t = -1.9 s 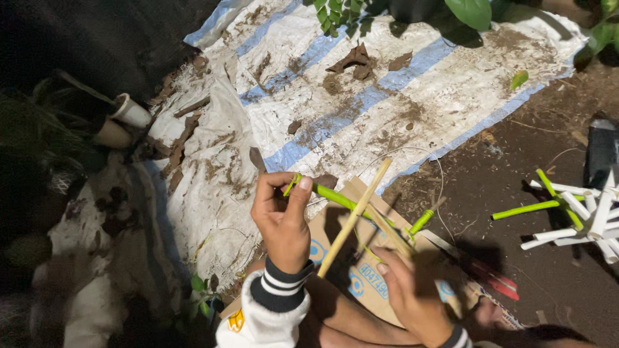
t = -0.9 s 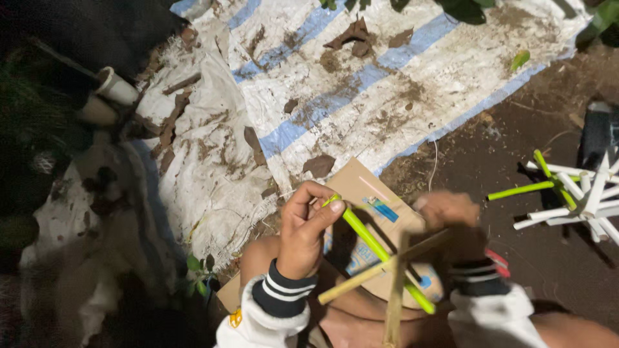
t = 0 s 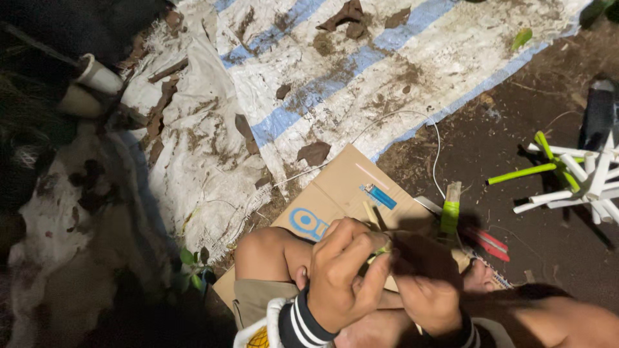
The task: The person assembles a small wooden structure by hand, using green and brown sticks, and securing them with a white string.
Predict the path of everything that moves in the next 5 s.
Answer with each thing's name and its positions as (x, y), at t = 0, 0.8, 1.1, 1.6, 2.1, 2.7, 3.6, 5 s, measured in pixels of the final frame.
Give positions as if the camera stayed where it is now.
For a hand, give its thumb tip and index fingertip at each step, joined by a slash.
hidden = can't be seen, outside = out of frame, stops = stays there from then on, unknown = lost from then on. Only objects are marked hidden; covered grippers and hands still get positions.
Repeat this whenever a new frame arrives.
wooden stick frame with green-wrapped arm: (379, 242) (375, 252) (373, 252) (369, 248) (366, 231) (367, 229) (365, 227) (376, 225)
flat spool of green string: (450, 216) (450, 216) (450, 216) (450, 216) (450, 216) (453, 202) (480, 197) (474, 181)
small metal knife blade: (428, 205) (428, 205) (428, 205) (428, 205) (428, 205) (428, 205) (428, 205) (456, 175)
left hand: (384, 257)/(384, 243) (382, 260)/(378, 248) (380, 259)/(377, 249) (377, 253)/(372, 247) (370, 234)/(364, 230) (359, 224)/(351, 220) (367, 225)/(355, 222) (376, 227)/(373, 227)
right hand: (395, 258)/(395, 244) (388, 263)/(390, 247) (383, 268)/(394, 243) (378, 267)/(381, 241) (375, 252)/(374, 209) (443, 216)/(454, 214) (461, 231)/(466, 221) (461, 219)/(468, 210)

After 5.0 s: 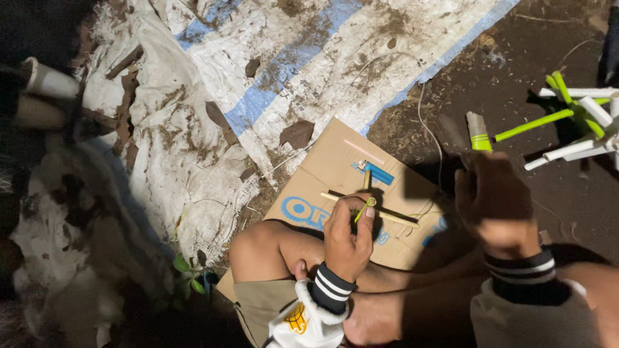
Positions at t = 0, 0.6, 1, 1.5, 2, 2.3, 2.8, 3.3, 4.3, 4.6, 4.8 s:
wooden stick frame with green-wrapped arm: (368, 205) (372, 205) (364, 205) (362, 205) (358, 202) (354, 202) (354, 201) (353, 201) (367, 202) (347, 202) (341, 198)
small metal knife blade: (455, 135) (384, 198) (375, 198) (375, 198) (373, 195) (373, 194) (374, 191) (373, 191) (428, 161) hidden hidden
left hand: (368, 207)/(364, 208) (371, 212)/(373, 207) (368, 209)/(368, 206) (371, 211)/(370, 210) (375, 215)/(376, 209) (370, 213)/(374, 202) (371, 218)/(379, 203) (370, 220)/(379, 202) (365, 202)/(354, 187) (337, 198)/(336, 181) (332, 198)/(330, 184)
right hand: (465, 180)/(472, 167) (397, 226)/(399, 209) (385, 228)/(377, 186) (387, 233)/(379, 188) (384, 233)/(382, 199) (387, 235)/(381, 193) (383, 231)/(382, 197) (387, 230)/(385, 199) (440, 180)/(437, 176) (420, 188)/(427, 184) (397, 181)/(402, 168)

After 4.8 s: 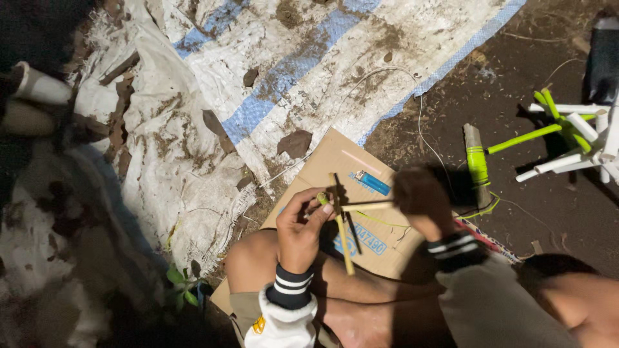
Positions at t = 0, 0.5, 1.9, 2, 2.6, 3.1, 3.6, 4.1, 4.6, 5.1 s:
wooden stick frame with green-wrapped arm: (337, 207) (314, 229) (328, 234) (329, 230) (281, 236) (281, 243) (273, 258) (272, 266) stops
blue lighter: (373, 183) (362, 176) (429, 295) (421, 296) (420, 219) (442, 251) (435, 273) (432, 278) (419, 266) (419, 268)
translucent white glue stick: (361, 162) (361, 162) (375, 212) (378, 215) (327, 192) (317, 205) (328, 217) (334, 220) (336, 225) (338, 226)
left hand: (328, 207)/(325, 193) (307, 212)/(291, 196) (362, 217)/(358, 203) (369, 220)/(366, 209) (287, 201)/(280, 199) (279, 221)/(270, 212) (292, 241)/(281, 231) (299, 245)/(287, 237) (304, 247)/(295, 240) (305, 249)/(294, 242)
right hand: (391, 190)/(395, 176) (379, 190)/(378, 174) (391, 240)/(388, 229) (388, 240)/(388, 234) (413, 200)/(402, 181) (398, 210)/(390, 182) (390, 218)/(389, 192) (389, 218)/(393, 195) (385, 217)/(390, 196) (384, 218)/(387, 198)

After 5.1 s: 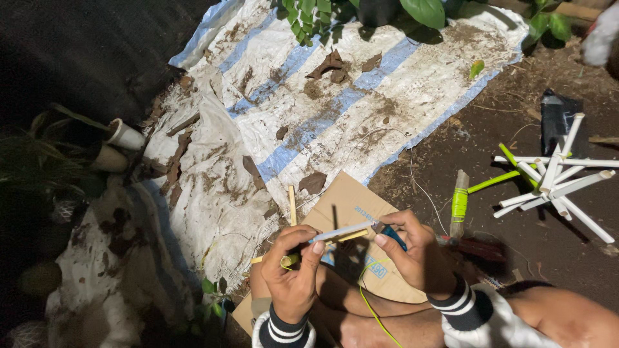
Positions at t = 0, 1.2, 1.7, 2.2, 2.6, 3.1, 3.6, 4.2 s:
wooden stick frame with green-wrapped arm: (297, 254) (300, 253) (336, 252) (343, 251) (341, 253) (333, 252) (334, 254) (336, 257)
blue lighter: (392, 236) (382, 239) (379, 234) (376, 225) stops
translucent white glue stick: (343, 231) (329, 222) (360, 236) (436, 213) (410, 231) (398, 243) (393, 246) (388, 243)
left hand: (319, 242)/(312, 235) (310, 233)/(305, 229) (358, 239)/(356, 233) (338, 246)/(340, 241) (347, 256)/(354, 235) (345, 261)/(340, 248) (347, 262)/(339, 249) (350, 263)/(344, 252)
right hand: (380, 237)/(382, 222) (377, 244)/(377, 224) (369, 239)/(362, 220) (426, 220)/(421, 213) (395, 250)/(393, 233) (390, 255)/(376, 248) (384, 254)/(376, 248) (381, 255)/(373, 249)

